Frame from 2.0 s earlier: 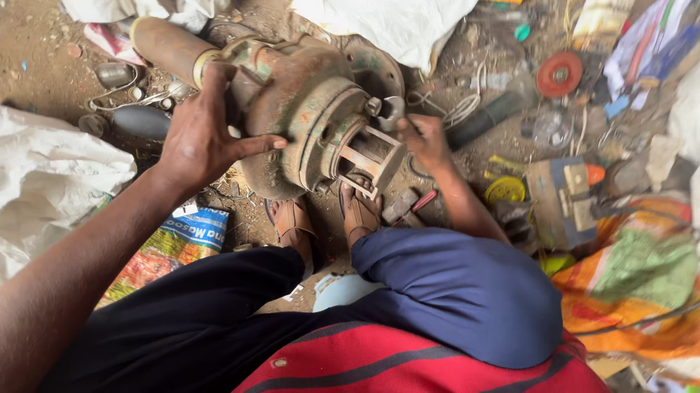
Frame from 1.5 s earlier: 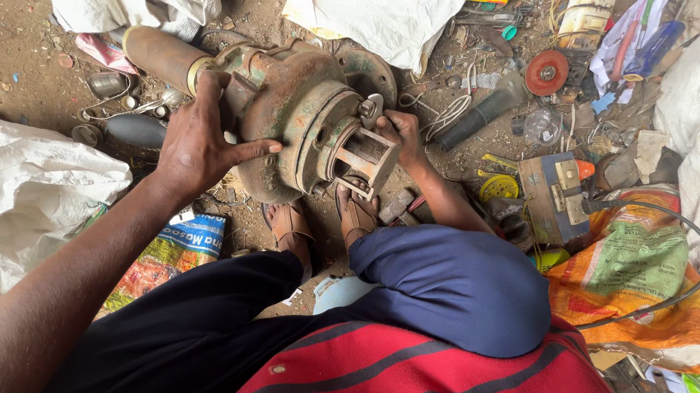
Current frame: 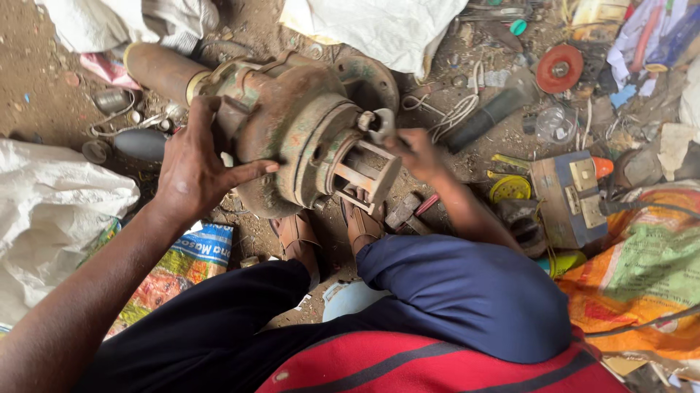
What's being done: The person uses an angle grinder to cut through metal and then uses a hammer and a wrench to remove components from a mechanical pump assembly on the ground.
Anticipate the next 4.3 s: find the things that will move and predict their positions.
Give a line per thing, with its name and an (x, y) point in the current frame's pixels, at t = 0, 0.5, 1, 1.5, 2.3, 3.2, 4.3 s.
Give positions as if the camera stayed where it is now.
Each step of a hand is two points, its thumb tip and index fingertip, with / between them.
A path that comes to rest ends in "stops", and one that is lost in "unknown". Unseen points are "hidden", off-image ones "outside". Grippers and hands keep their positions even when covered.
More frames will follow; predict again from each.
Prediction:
steel open-end wrench: (382, 126) (376, 119) (377, 112) (374, 101) (369, 100) (366, 131) (369, 113)
shiny pump bolt: (367, 120) (364, 121) (365, 119) (362, 113) (357, 118) (348, 126) (356, 122)
right hand: (386, 143)/(379, 145) (380, 136)/(374, 135) (389, 119)/(422, 91) (384, 114)/(409, 88) (392, 66)/(413, 64) (375, 141)/(369, 144) (381, 111)/(411, 93)

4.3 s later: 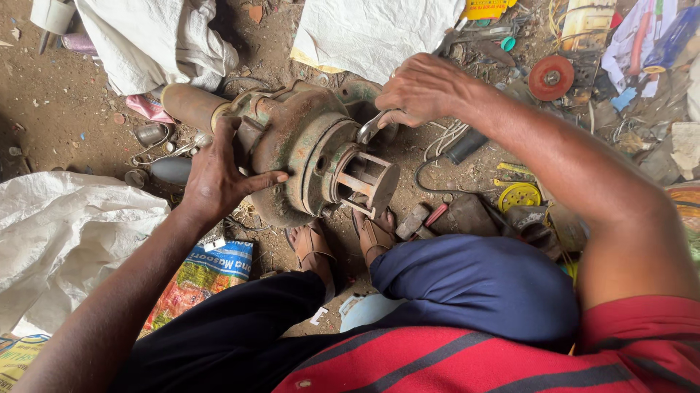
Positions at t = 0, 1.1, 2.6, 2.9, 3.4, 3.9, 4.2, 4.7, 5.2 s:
steel open-end wrench: (373, 126) (398, 102) (370, 133) (363, 133) (367, 124) (406, 103) (386, 139) (372, 135) (378, 127)
left hand: (284, 180)/(239, 122) (286, 180)/(243, 127) (281, 176)/(236, 110) (279, 176)/(237, 115) (280, 177)/(234, 105) (286, 177)/(240, 121) stops
right hand: (384, 123)/(411, 105) (404, 108)/(423, 115) (381, 140)/(391, 146) (371, 137)/(372, 142) (379, 126)/(401, 111) (416, 111)/(432, 121) (388, 151)/(390, 159) (377, 144)/(375, 161) (383, 129)/(386, 130)

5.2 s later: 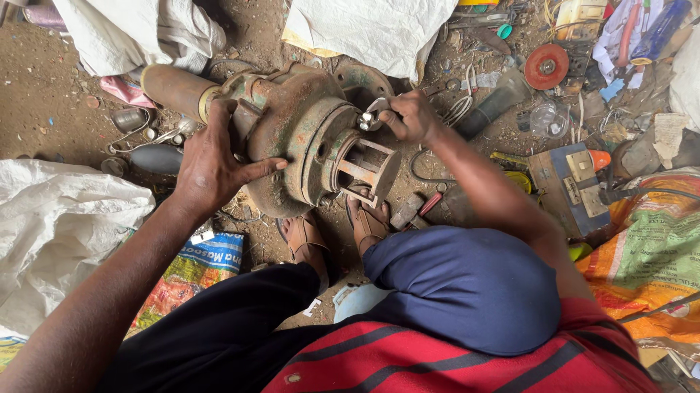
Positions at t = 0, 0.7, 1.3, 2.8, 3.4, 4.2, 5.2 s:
steel open-end wrench: (377, 110) (400, 101) (389, 126) (373, 116) (420, 96) (377, 110) (375, 114)
right hand: (383, 113)/(385, 114) (379, 117)/(381, 105) (372, 130)/(368, 107) (369, 112)/(378, 102) (400, 111)/(410, 105) (369, 123)/(373, 105) (384, 117)/(391, 112)

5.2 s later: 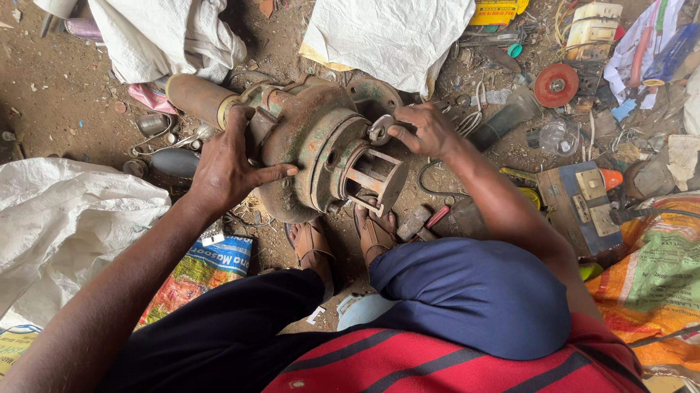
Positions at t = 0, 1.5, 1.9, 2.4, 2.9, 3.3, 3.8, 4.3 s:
steel open-end wrench: (384, 128) (375, 116) (375, 125) (407, 89) (378, 136) stops
right hand: (392, 131)/(399, 127) (382, 123)/(405, 101) (388, 121)/(409, 102) (412, 100)/(436, 102) (386, 142)/(393, 162) (385, 140)/(378, 160) (386, 141)/(377, 165) (388, 142)/(380, 166)

